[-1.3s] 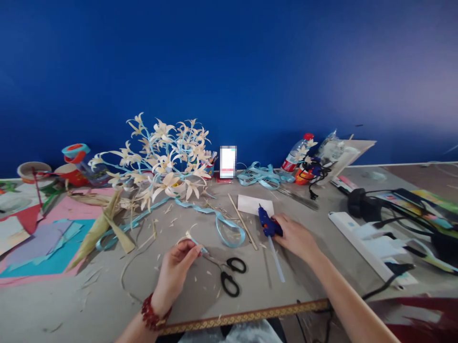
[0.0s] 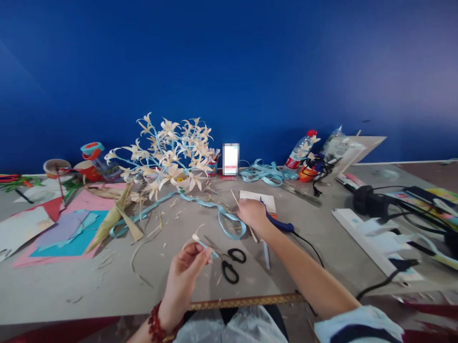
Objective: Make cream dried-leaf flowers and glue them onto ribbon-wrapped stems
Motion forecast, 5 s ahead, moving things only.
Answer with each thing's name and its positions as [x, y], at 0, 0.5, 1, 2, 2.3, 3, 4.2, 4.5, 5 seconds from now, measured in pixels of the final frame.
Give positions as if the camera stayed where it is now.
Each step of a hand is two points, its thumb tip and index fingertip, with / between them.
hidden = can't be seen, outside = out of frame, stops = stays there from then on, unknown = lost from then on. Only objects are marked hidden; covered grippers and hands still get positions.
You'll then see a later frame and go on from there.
cream flower with blue stem: [198, 238] [186, 229] [188, 230] [185, 232] [185, 231] [185, 233] [184, 239] stops
thin wooden stick: [244, 215] [239, 195] [239, 245] [237, 252] [237, 251] [240, 254] [241, 253] [238, 259] [239, 258]
left hand: [210, 248]/[207, 256] [197, 237]/[196, 244] [201, 237]/[200, 245] [199, 239]/[198, 245] [197, 238]/[196, 244] [198, 240]/[197, 244] [199, 245]/[199, 247] stops
right hand: [241, 209]/[241, 210] [251, 204]/[247, 204] [255, 248]/[247, 248] [251, 257]/[246, 260] [254, 256]/[246, 256] [253, 257]/[246, 259] [250, 257]/[249, 266] [251, 263]/[249, 269] [249, 262]/[248, 271]

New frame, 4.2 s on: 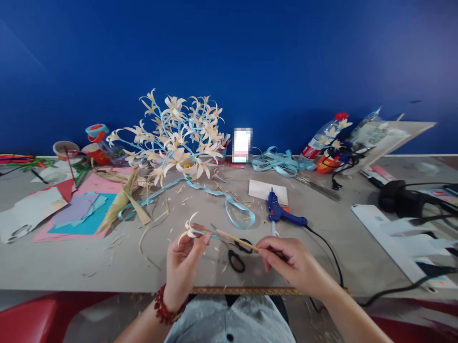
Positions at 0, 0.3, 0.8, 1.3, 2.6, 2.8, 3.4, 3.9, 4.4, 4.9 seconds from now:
thin wooden stick: [250, 247] [248, 253] [248, 252] [246, 254] [246, 265] [249, 288] [244, 252] [247, 250] stops
right hand: [260, 251]/[258, 260] [261, 258]/[258, 264] [259, 256]/[257, 265] [257, 256]/[255, 268] [254, 261]/[256, 280] [256, 282]/[260, 301] [255, 257]/[249, 254] stops

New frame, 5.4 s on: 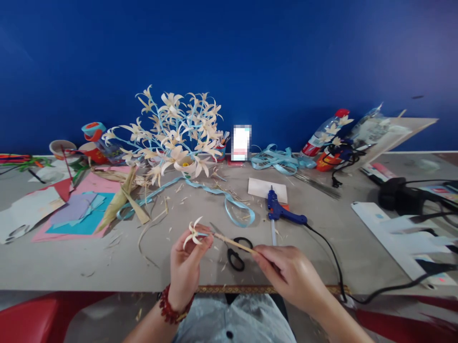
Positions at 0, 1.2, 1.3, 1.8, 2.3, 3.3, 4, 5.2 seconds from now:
cream flower with blue stem: [195, 234] [196, 238] [197, 237] [195, 227] [192, 221] [200, 207] [201, 215] [203, 217]
thin wooden stick: [249, 250] [248, 254] [248, 255] [247, 263] [272, 246] [259, 222] stops
left hand: [209, 237]/[208, 235] [210, 243]/[210, 244] [211, 243]/[209, 244] [208, 241]/[208, 243] [202, 233]/[204, 236] [208, 218]/[206, 217] [213, 225]/[216, 227] [215, 224]/[217, 219]
right hand: [255, 255]/[254, 264] [255, 255]/[258, 278] [254, 256]/[259, 281] [246, 256]/[258, 296] [264, 246]/[263, 249] [209, 228]/[210, 229] [217, 229]/[222, 233] [221, 222]/[226, 228]

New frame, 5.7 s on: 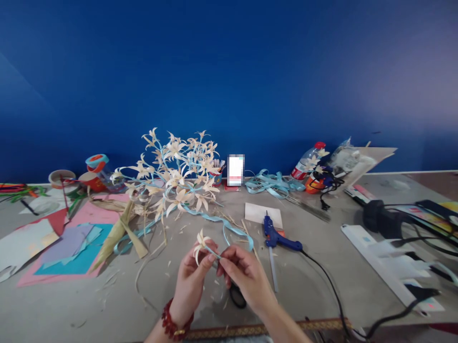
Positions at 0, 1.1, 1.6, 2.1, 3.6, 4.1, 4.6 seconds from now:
cream flower with blue stem: [203, 245] [205, 243] [221, 233] [218, 244] [211, 250] [222, 184] [217, 190]
right hand: [221, 258]/[223, 266] [221, 258]/[223, 261] [229, 253]/[231, 255] [225, 260]/[227, 261] [221, 266]/[224, 268] [235, 202]/[236, 201] [231, 205]/[232, 200]

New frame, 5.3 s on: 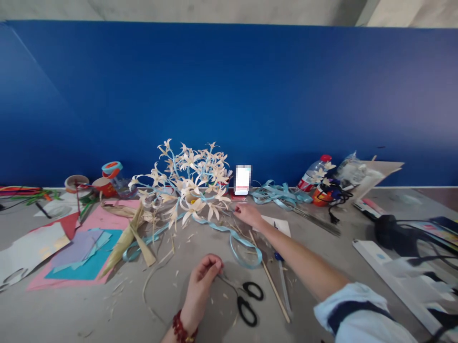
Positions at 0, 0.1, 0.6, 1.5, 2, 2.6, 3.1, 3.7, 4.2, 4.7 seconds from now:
thin wooden stick: [270, 278] [270, 278] [270, 278] [257, 252] [266, 254] [274, 268] stops
long light blue ribbon: [220, 228] [220, 228] [222, 228] [184, 240] [184, 237] [173, 239] stops
thin dried leaf strip: hidden hidden hidden hidden hidden hidden hidden hidden [176, 263] [205, 264]
left hand: [220, 261]/[222, 267] [219, 261]/[221, 267] [216, 257]/[217, 265] [171, 252]/[173, 245] [184, 250]/[185, 248] [212, 271]/[222, 264] [145, 234]/[142, 236] [118, 230]/[119, 228] [195, 269]/[194, 268] [219, 277]/[217, 280]

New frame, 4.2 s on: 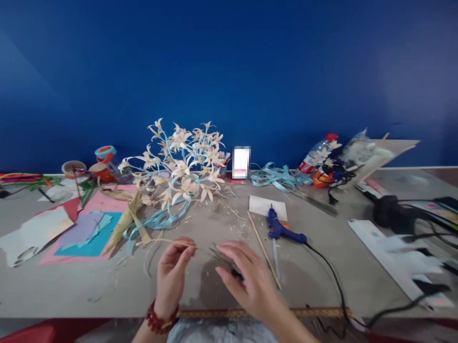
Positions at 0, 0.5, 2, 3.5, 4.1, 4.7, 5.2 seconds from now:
black-handled scissors: [230, 265] [230, 265] [230, 265] [230, 265] [230, 265] [232, 267] [220, 262]
thin dried leaf strip: [170, 242] [199, 243] [213, 262] [209, 267] [208, 266] [205, 275] [200, 282]
left hand: [189, 248]/[188, 247] [212, 255]/[211, 257] [213, 260]/[210, 267] [200, 255]/[199, 281] [194, 254]/[193, 277] [196, 252]/[199, 262] [192, 252]/[195, 263]
right hand: [224, 268]/[217, 252] [221, 262]/[222, 272] [219, 266]/[223, 275] [222, 269]/[227, 278] [217, 270]/[221, 279] [237, 272]/[238, 270] [237, 264]/[235, 265]

